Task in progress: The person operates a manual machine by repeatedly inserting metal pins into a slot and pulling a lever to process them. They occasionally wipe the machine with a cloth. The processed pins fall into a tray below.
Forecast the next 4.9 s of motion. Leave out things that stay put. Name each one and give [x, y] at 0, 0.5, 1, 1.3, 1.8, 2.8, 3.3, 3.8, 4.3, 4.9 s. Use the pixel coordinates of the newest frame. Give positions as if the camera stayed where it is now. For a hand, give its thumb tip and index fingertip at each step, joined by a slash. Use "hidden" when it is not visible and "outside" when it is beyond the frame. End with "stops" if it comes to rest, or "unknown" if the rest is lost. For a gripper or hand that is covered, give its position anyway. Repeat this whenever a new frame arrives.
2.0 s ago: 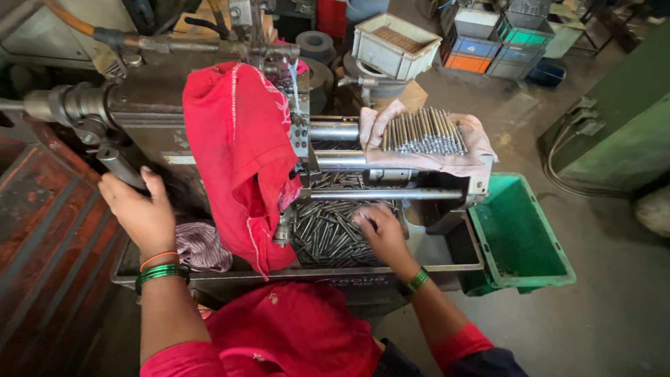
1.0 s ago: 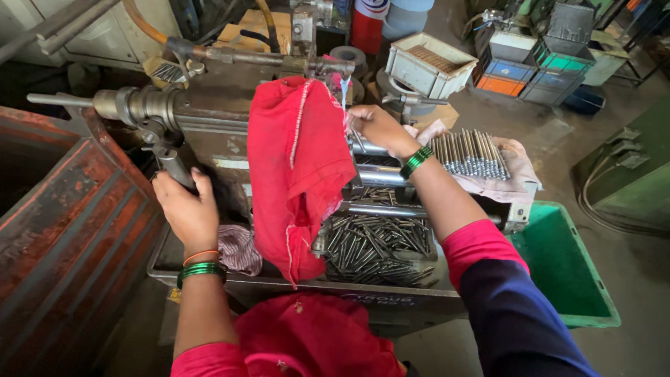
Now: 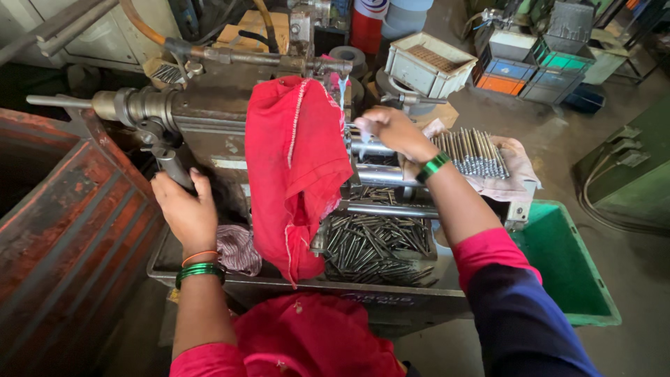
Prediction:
right hand: [360, 124]/[363, 131] [379, 111]/[370, 110] [373, 118]/[364, 118] [373, 117]/[363, 117] [364, 127]/[359, 116] [363, 129]/[342, 116] [367, 137]/[340, 124] [370, 137]/[340, 124] [373, 135]/[341, 122] [378, 135]/[344, 123]

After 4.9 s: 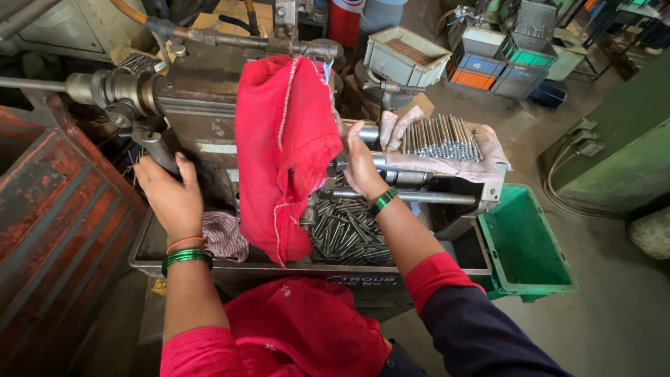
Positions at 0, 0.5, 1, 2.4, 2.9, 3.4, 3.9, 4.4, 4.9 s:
dark metal lever handle: [157, 152] [156, 151] [149, 156] [141, 155] stops
steel pin: hidden hidden hidden hidden [446, 122] [463, 118] [486, 140] hidden hidden
left hand: [181, 156]/[158, 158] [178, 157]/[157, 160] [169, 163]/[148, 163] [165, 164]/[147, 165] [163, 165]/[142, 163] [164, 166]/[143, 164] [163, 167]/[138, 160] [162, 164]/[133, 158] [166, 163]/[147, 165]
right hand: [361, 121]/[327, 111] [345, 155]/[342, 134] [447, 111]/[450, 109] [441, 147]/[439, 115] [443, 146]/[443, 112] [478, 105]/[481, 101] [479, 139]/[494, 139] [447, 149]/[445, 123] [448, 149]/[450, 113]

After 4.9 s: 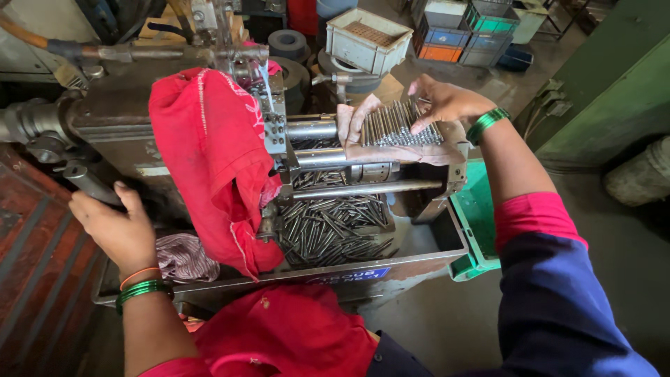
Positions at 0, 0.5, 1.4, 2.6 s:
right hand: [414, 132]/[413, 95] [423, 90]/[437, 78] [397, 140]/[413, 119] [330, 115]/[331, 94]

